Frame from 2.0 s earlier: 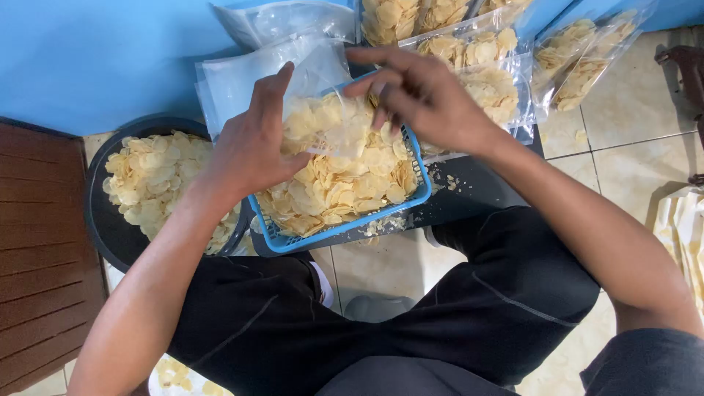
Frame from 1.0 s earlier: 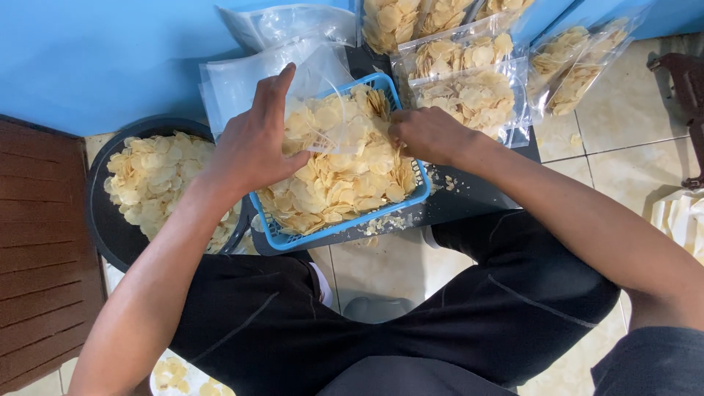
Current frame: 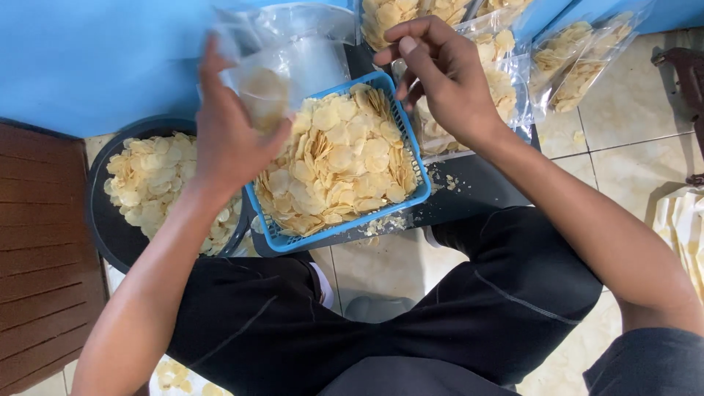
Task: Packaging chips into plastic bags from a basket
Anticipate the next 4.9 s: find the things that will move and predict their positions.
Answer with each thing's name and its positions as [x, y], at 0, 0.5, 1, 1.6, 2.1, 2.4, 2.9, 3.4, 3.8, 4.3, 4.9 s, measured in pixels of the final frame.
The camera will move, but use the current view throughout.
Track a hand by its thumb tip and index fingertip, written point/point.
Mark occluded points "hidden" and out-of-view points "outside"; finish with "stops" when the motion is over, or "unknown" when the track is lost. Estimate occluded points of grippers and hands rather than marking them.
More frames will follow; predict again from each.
clear plastic bag of chips: [260, 90] [274, 102] [302, 121] [315, 121] [322, 126] [319, 125] [318, 125] [318, 125] [316, 125] [321, 126] [301, 121]
left hand: [289, 114]/[215, 41] [289, 131]/[234, 51] [287, 156]/[270, 70] [295, 161]/[282, 77] [300, 164]/[292, 79] [298, 162]/[288, 77] [297, 162]/[287, 78] [296, 163]/[286, 78] [294, 165]/[288, 80] [299, 164]/[289, 80] [294, 158]/[260, 68]
right hand: [406, 44]/[389, 39] [374, 161]/[362, 151] [384, 151]/[387, 136] [377, 112]/[376, 109] [354, 115]/[337, 78] [399, 119]/[385, 119] [380, 167]/[370, 142] [375, 146]/[367, 131] [376, 112]/[372, 111] [361, 89]/[345, 78] [389, 147]/[390, 132]

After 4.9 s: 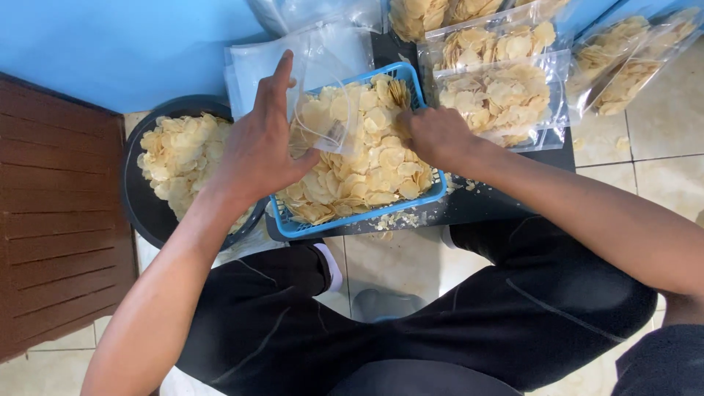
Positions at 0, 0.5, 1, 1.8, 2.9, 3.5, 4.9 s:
clear plastic bag of chips: [323, 112] [324, 113] [318, 117] [324, 118] [339, 133] [302, 105] [323, 119]
left hand: [314, 150]/[285, 57] [311, 155]/[290, 64] [311, 159]/[284, 71] [312, 163]/[290, 73] [349, 195]/[305, 72] [315, 143]/[264, 55] [317, 158]/[293, 68]
right hand: [410, 142]/[413, 127] [408, 115]/[410, 108] [395, 133]/[385, 119] [399, 100]/[401, 82] [362, 127]/[349, 116] [371, 165]/[351, 147] [383, 92]/[376, 96]

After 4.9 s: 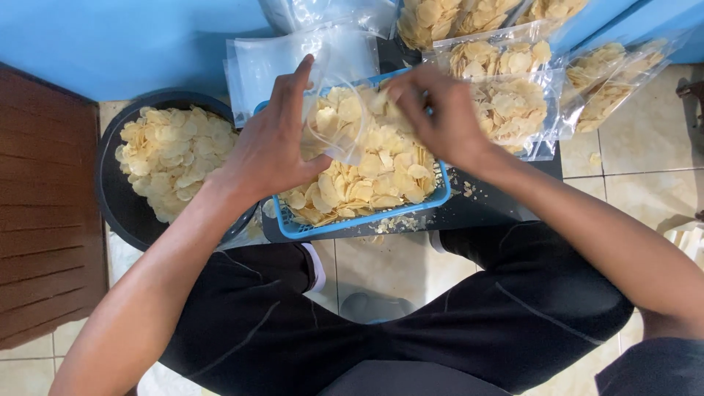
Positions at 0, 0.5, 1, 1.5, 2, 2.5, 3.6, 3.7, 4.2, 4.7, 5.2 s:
right hand: [397, 93]/[390, 96] [393, 88]/[386, 52] [414, 167]/[403, 147] [432, 173]/[422, 160] [419, 93]/[420, 78] [411, 98]/[402, 99] [420, 156]/[407, 139] [417, 155]/[412, 145] [414, 81]/[417, 47] [424, 103]/[410, 100] [418, 131]/[421, 123]

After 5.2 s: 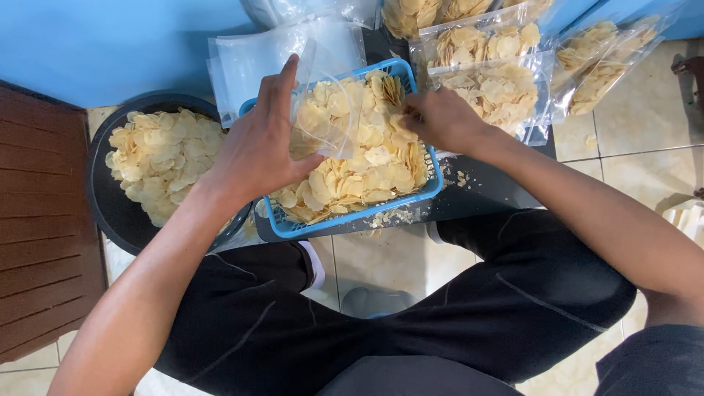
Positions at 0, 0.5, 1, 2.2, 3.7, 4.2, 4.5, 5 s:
pinch of pale yellow chips: hidden [393, 113] [389, 105] [359, 85] hidden hidden hidden hidden
right hand: [407, 123]/[409, 115] [400, 111]/[403, 110] [401, 99]/[399, 99] [380, 80]/[371, 70] [394, 130]/[395, 124] [398, 88]/[391, 85] [374, 80]/[356, 66] [408, 39]/[385, 52]

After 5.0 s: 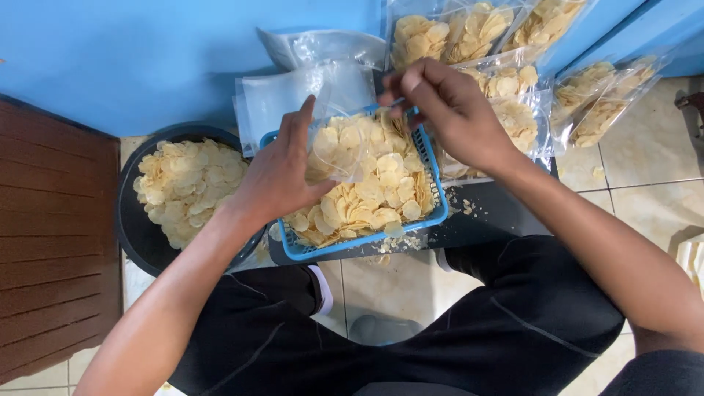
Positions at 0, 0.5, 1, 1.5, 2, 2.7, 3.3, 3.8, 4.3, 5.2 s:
clear plastic bag of chips: [338, 143] [339, 138] [338, 137] [338, 136] [344, 147] [282, 115] [269, 104] [286, 122] [283, 124] [324, 118]
left hand: [330, 181]/[312, 98] [334, 176]/[313, 95] [330, 178]/[311, 94] [329, 177]/[311, 94] [339, 184]/[319, 100] [301, 117]/[237, 70] [300, 126]/[235, 71] [306, 151]/[258, 89] [308, 151]/[256, 96] [336, 162]/[292, 91]
right hand: [411, 78]/[391, 88] [400, 169]/[398, 162] [403, 163]/[403, 155] [416, 163]/[407, 153] [376, 127]/[373, 95] [379, 214]/[366, 200] [355, 207]/[334, 179] [383, 164]/[376, 149] [378, 174]/[375, 162] [397, 167]/[393, 146]

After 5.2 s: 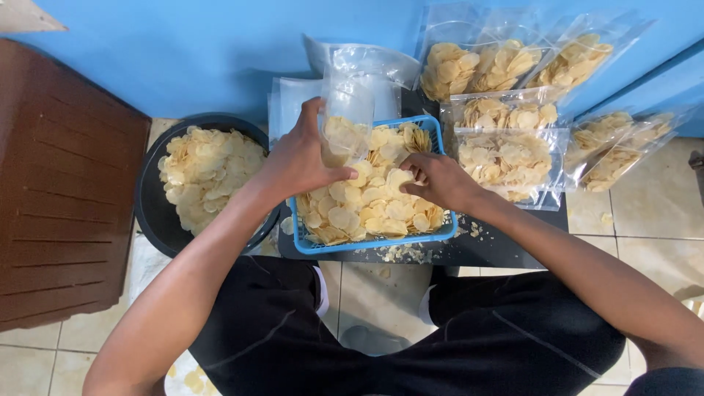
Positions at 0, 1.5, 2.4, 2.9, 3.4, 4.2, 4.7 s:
clear plastic bag of chips: [347, 130] [368, 149] [334, 123] [320, 125] [333, 126] [345, 134] [346, 138]
pinch of pale yellow chips: [400, 181] [414, 125] hidden hidden hidden hidden hidden
left hand: [351, 172]/[322, 101] [350, 180]/[352, 117] [341, 155]/[312, 98] [329, 160]/[310, 101] [326, 163]/[315, 105] [337, 170]/[324, 108] [343, 175]/[326, 112]
right hand: [407, 186]/[406, 166] [416, 117]/[431, 99] [436, 147]/[435, 141] [425, 150]/[422, 149] [408, 143]/[421, 142] [404, 159]/[401, 153] [409, 127]/[409, 119]

